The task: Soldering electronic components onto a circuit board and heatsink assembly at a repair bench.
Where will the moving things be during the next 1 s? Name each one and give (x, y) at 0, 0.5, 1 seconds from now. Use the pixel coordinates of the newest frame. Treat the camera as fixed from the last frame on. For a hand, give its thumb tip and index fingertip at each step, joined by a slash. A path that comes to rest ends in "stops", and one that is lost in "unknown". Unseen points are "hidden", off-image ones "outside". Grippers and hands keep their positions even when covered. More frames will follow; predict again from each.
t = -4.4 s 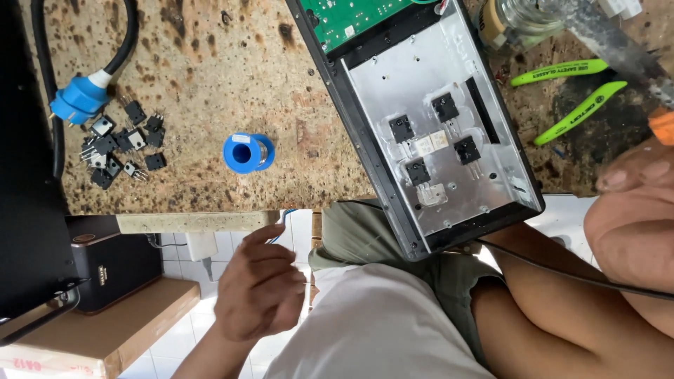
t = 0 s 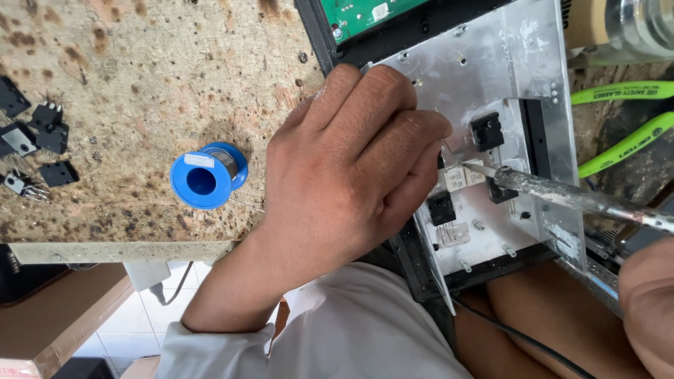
left hand: (420, 116)/(431, 130) (432, 113)/(440, 130) (435, 119)/(444, 136)

